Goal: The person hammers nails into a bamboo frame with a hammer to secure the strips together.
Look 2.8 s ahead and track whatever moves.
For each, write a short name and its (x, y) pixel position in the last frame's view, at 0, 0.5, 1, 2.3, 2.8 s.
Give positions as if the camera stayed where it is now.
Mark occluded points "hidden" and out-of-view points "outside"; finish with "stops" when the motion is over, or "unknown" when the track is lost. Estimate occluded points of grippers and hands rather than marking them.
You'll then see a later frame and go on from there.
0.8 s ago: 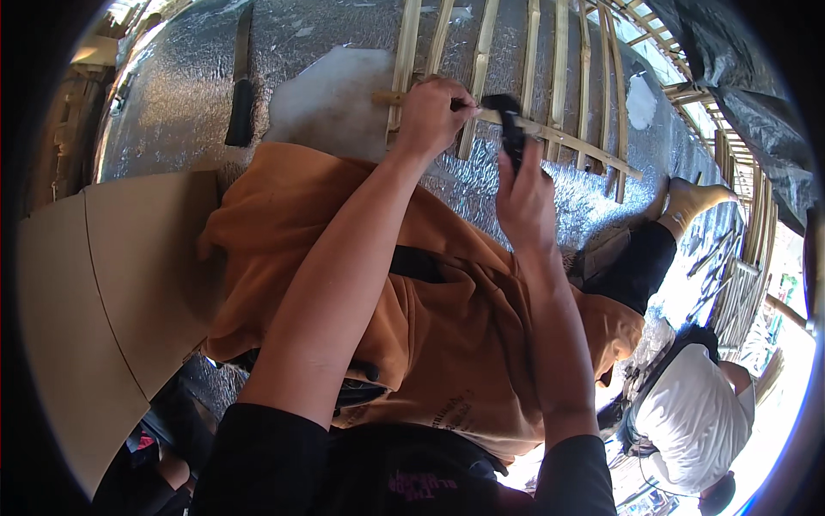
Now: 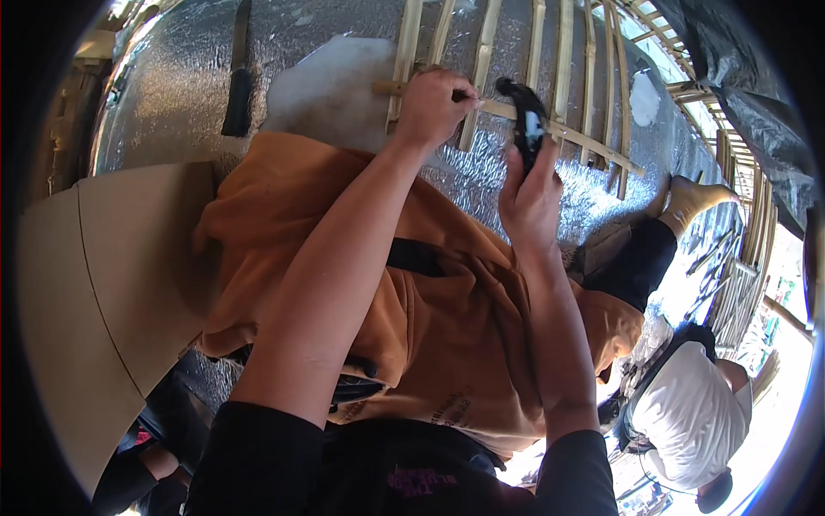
black claw hammer: (527, 121) (511, 119) (508, 115) (525, 120) (527, 119)

